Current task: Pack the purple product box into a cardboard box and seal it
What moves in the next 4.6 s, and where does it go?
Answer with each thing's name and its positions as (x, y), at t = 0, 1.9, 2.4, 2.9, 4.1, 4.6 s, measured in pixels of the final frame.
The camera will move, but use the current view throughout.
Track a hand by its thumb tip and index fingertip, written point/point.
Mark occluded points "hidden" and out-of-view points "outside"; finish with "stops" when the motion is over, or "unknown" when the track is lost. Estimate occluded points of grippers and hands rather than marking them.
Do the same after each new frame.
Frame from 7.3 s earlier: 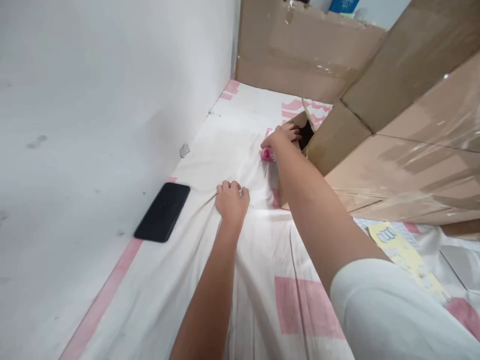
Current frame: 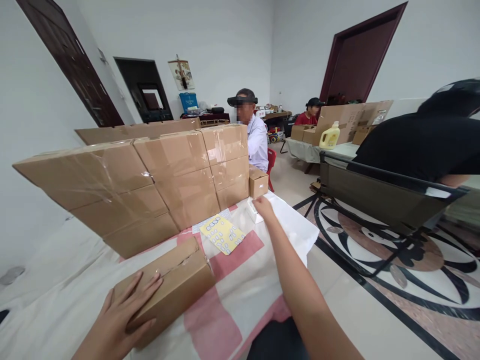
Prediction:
brown cardboard box: (165, 285) hidden (162, 284) (163, 284) (164, 281) (152, 300)
right hand: (252, 201)/(252, 204) (258, 204)/(260, 210) (261, 205)/(265, 209) (262, 205)/(264, 208) (260, 208)/(262, 213) (171, 257)/(190, 261)

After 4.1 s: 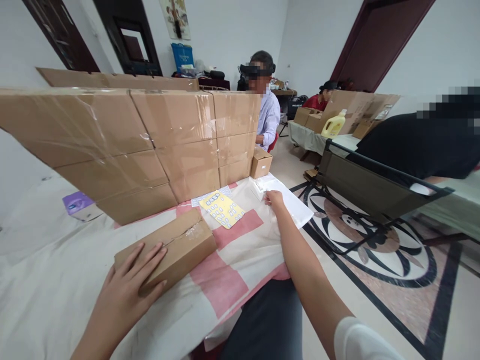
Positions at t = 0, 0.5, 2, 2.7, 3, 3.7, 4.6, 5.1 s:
brown cardboard box: (169, 250) (178, 270) (173, 257) (174, 256) (173, 256) (173, 248) stops
strip of clear tape: hidden (182, 225) (163, 238) (167, 239) (167, 239) (181, 242) stops
left hand: (159, 277)/(164, 250) (164, 230)/(163, 219) (158, 253)/(150, 255) (164, 249)/(162, 241) (164, 247)/(163, 236) (145, 233)/(145, 224) (245, 244)/(244, 234) (244, 243)/(244, 233)
right hand: (262, 189)/(264, 194) (195, 229)/(212, 235) (178, 235)/(173, 224) (177, 236)/(171, 226) (179, 236)/(172, 224) (215, 197)/(206, 193) (229, 207)/(227, 210) (229, 204)/(229, 208)

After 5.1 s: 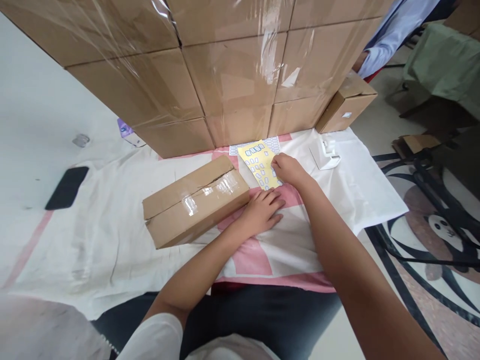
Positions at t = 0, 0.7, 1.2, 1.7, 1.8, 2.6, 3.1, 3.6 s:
brown cardboard box: (195, 203) (195, 203) (203, 194) stops
small blue-and-white sticker: (274, 165) (263, 163) (237, 193) stops
left hand: (282, 216)/(285, 204) (278, 221)/(284, 219) (208, 211)/(195, 176) (209, 211)/(196, 176) (209, 211)/(196, 176) (210, 211)/(199, 176) (210, 212)/(199, 177) (214, 213)/(198, 177)
right hand: (275, 163)/(272, 168) (259, 166)/(261, 167) (239, 194)/(239, 193) (238, 198)/(241, 197) (238, 198)/(240, 197) (243, 197)/(239, 196) (241, 196)/(239, 196) (238, 196)/(230, 182)

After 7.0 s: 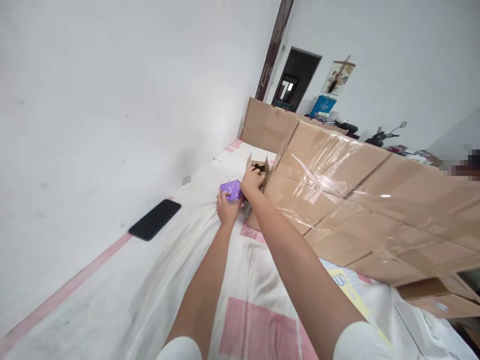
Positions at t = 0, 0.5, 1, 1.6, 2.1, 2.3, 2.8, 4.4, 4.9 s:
purple product box: (230, 191) (164, 181) outside outside hidden hidden hidden hidden hidden
brown cardboard box: (257, 185) (218, 126) outside outside outside outside outside outside outside
left hand: (238, 198)/(230, 195) (175, 194)/(168, 183) unknown
right hand: (245, 179)/(252, 168) (204, 182)/(211, 186) outside outside outside outside/(374, 358) (450, 344)/(446, 346) (445, 343)/(438, 347) outside

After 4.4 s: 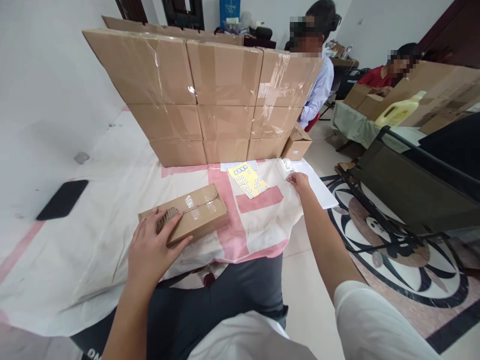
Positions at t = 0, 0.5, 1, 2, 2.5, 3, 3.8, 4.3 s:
brown cardboard box: (187, 217) (190, 220) (163, 245) (182, 232) (185, 224) stops
strip of clear tape: hidden (283, 176) (224, 232) (182, 211) (194, 198) (197, 200) (192, 199) (190, 201)
left hand: (187, 233)/(180, 215) (184, 230)/(178, 213) (224, 232)/(220, 233) (176, 218)/(168, 219) (195, 201)/(185, 183) (198, 207)/(190, 188) (193, 206)/(186, 195) (191, 205)/(182, 195)
right hand: (292, 167)/(290, 170) (279, 169)/(280, 174) (228, 243)/(237, 249) (190, 207)/(187, 195) (204, 201)/(189, 193) (202, 204)/(191, 196) (200, 203)/(195, 199) (201, 202)/(199, 203)

